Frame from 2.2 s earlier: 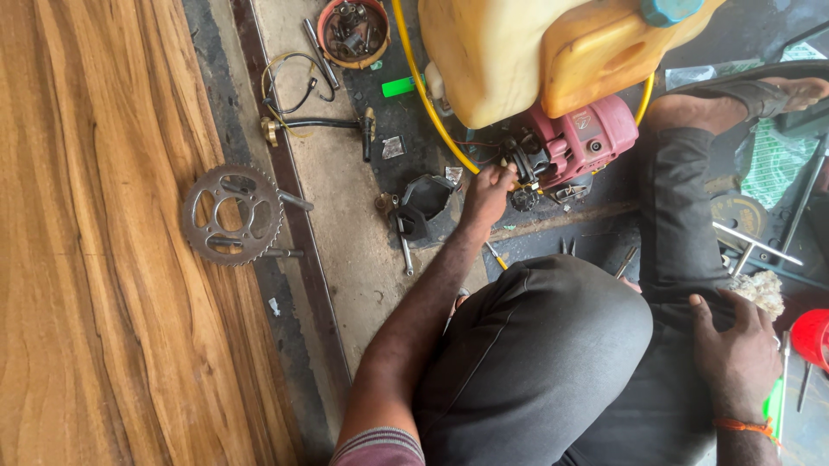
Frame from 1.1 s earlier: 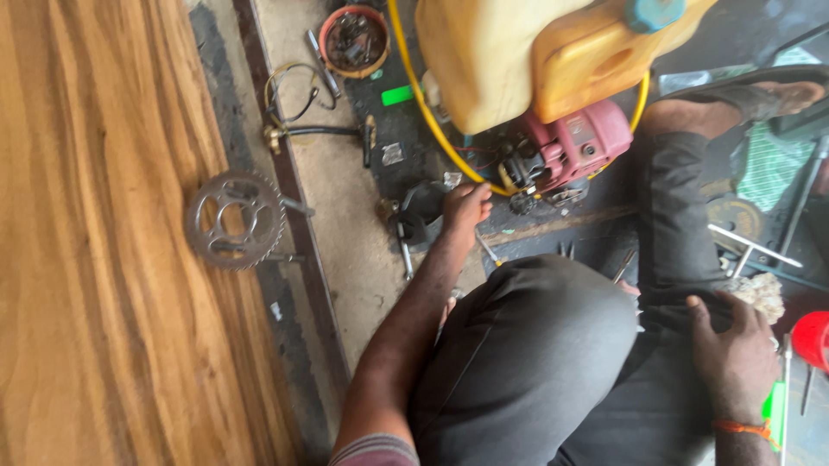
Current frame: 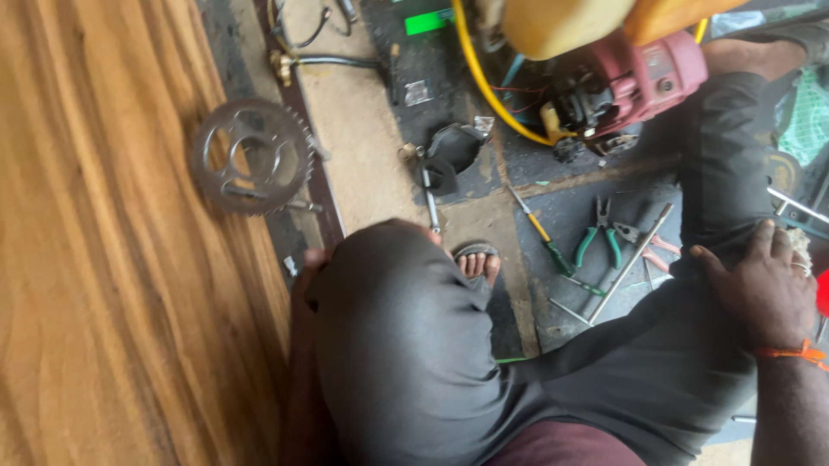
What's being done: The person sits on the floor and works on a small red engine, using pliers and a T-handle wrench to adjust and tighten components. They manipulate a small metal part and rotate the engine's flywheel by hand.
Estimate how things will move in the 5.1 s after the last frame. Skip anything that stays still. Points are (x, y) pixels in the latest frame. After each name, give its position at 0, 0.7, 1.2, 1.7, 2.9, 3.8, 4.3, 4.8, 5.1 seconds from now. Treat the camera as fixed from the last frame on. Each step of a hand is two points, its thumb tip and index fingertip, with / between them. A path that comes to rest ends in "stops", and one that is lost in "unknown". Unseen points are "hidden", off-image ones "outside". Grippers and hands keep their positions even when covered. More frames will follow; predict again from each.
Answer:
left hand: (407, 189)/(425, 193) (541, 125)/(537, 109) (520, 115)/(518, 111) (539, 114)/(537, 110) (541, 119)/(535, 116) (548, 115)/(541, 118) (549, 121)/(541, 118) stops
right hand: (694, 252)/(775, 221) (719, 284)/(753, 258) (735, 283)/(753, 276) (733, 285)/(751, 278) (734, 286)/(751, 280) (737, 286)/(756, 280) (736, 286)/(754, 281) (736, 286)/(755, 280) (737, 281)/(754, 273)

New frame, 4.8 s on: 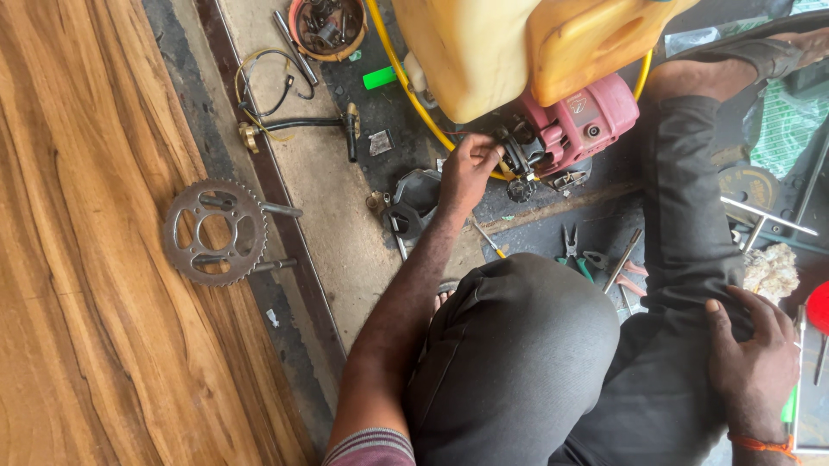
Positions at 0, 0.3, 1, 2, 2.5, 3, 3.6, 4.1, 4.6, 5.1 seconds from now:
long steel T-handle socket wrench: (618, 268) (618, 268) (618, 268) (556, 266) (423, 206) (423, 193) (423, 189) stops
left hand: (502, 151)/(492, 146) (498, 151)/(493, 145) (466, 223)/(465, 227) (356, 194)/(357, 228) (411, 225)/(394, 227) (399, 211)/(390, 223) (397, 217)/(386, 209) (403, 210)/(397, 209) (397, 212)/(390, 210) (400, 203)/(396, 204)
right hand: (711, 311)/(733, 303) (709, 307)/(730, 296) (584, 275)/(609, 263) (542, 268)/(545, 272) (426, 193)/(419, 200) (425, 180)/(419, 183) (424, 169)/(425, 174) (432, 168)/(428, 171) (436, 171)/(425, 167) (436, 163)/(426, 157)

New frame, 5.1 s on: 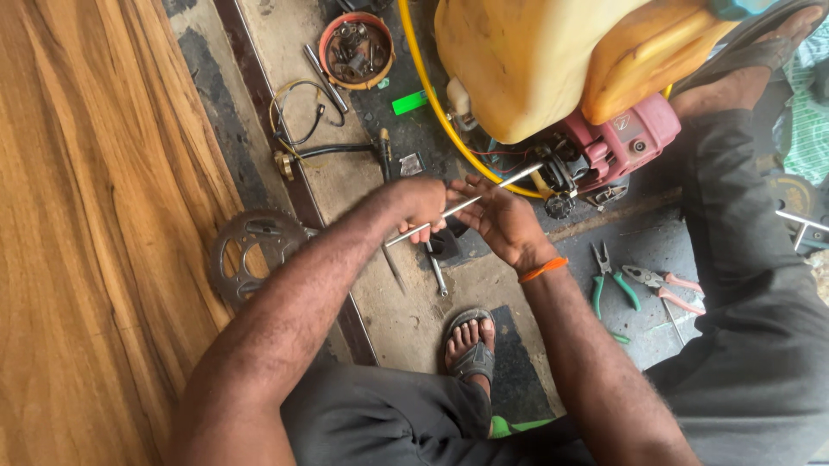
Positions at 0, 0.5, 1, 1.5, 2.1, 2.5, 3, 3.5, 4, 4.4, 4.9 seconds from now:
left hand: (442, 225)/(435, 225) (444, 227)/(442, 235) (445, 213)/(438, 211) (387, 149)/(367, 190) (385, 240)/(386, 227) (364, 248)/(411, 289) (382, 219)/(348, 191) (382, 248)/(377, 217) (396, 253)/(368, 221) (372, 229)/(416, 270) (380, 242)/(390, 242)
right hand: (480, 184)/(468, 179) (484, 193)/(470, 176) (477, 189)/(467, 187) (481, 190)/(476, 185) (484, 187)/(477, 182) (487, 181)/(477, 176) (478, 176)/(466, 184) (481, 176)/(470, 177) (489, 177)/(474, 177) (490, 180)/(476, 178) (498, 178)/(486, 178)

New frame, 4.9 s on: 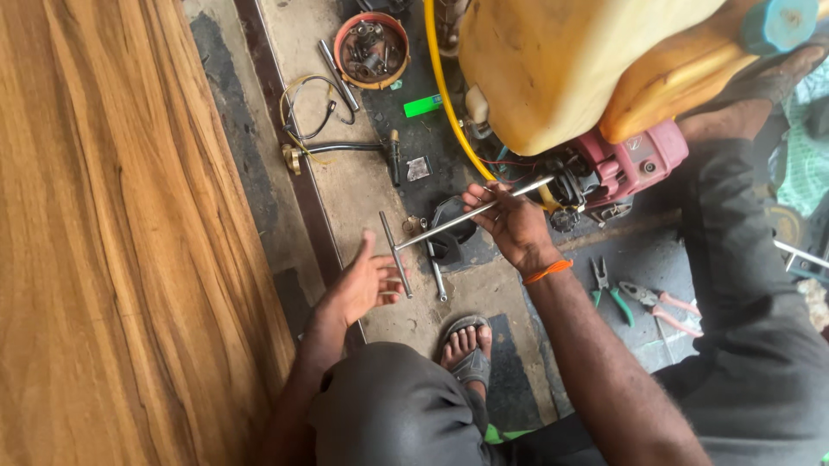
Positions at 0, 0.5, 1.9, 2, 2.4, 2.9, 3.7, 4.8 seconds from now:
left hand: (382, 246)/(391, 247) (374, 248)/(412, 270) (378, 249)/(374, 241) (382, 244)/(392, 255) (384, 250)/(388, 226) (382, 254)/(384, 236) (387, 250)/(391, 235) (368, 239)/(397, 264)
right hand: (505, 191)/(492, 190) (505, 191)/(491, 191) (520, 181)/(501, 180) (520, 181)/(501, 180) (502, 187)/(484, 190) (506, 185)/(490, 184) (512, 183)/(493, 183) (522, 181)/(502, 183)

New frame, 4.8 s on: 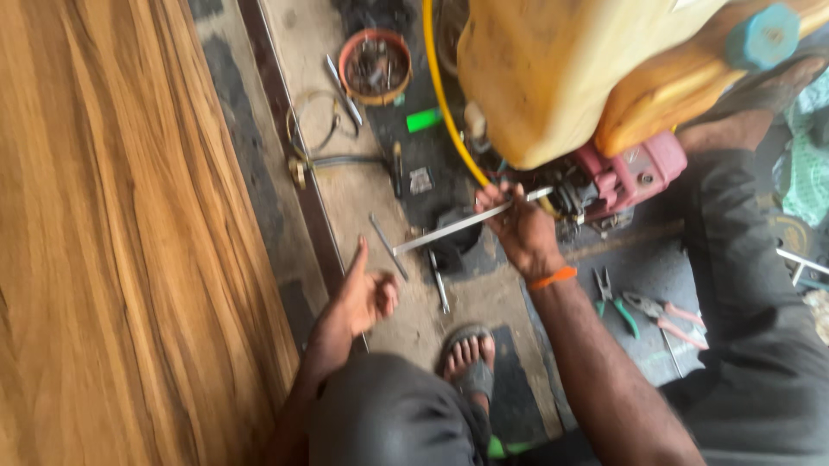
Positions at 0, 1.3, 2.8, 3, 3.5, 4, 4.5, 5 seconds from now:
long steel T-handle socket wrench: (469, 221) (471, 228) (467, 216) (465, 224) (473, 248) stops
left hand: (371, 249)/(401, 274) (390, 260)/(392, 250) (399, 221)/(387, 222) (384, 230)/(383, 230) (390, 261)/(401, 258) (402, 276)/(410, 265) (424, 233)/(427, 205) (457, 254)/(455, 260)
right hand: (522, 189)/(502, 191) (521, 196)/(501, 198) (523, 194)/(503, 195) (519, 195)/(499, 198) (522, 212)/(509, 219) (517, 213)/(504, 219) (492, 235)/(482, 227) (499, 226)/(486, 221)

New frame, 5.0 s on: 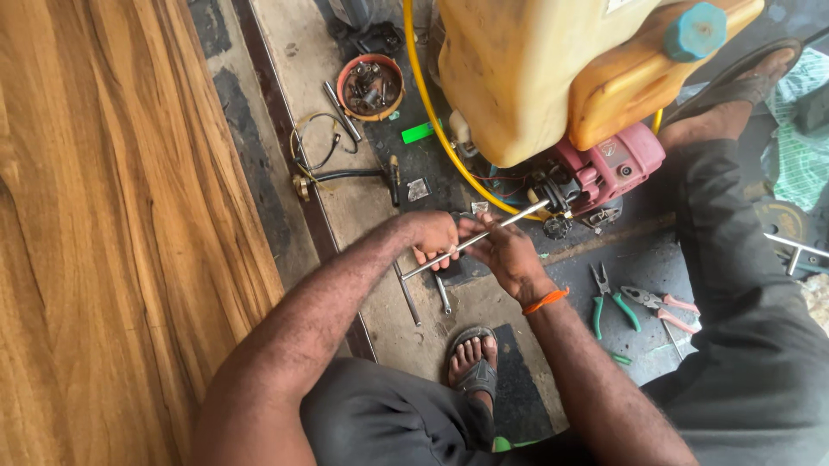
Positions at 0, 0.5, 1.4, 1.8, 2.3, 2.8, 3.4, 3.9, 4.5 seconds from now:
left hand: (454, 252)/(453, 258) (462, 262)/(449, 265) (452, 267)/(447, 261) (461, 260)/(453, 263) (467, 263)/(453, 262) (405, 179)/(393, 214) (403, 268)/(399, 260) (404, 279)/(400, 266) (404, 275)/(414, 279)
right hand: (488, 220)/(477, 217) (488, 225)/(475, 211) (485, 224)/(474, 218) (489, 219)/(477, 212) (493, 219)/(477, 210) (496, 220)/(486, 216) (493, 216)/(486, 211) (495, 213)/(487, 209) (502, 218)/(494, 211)

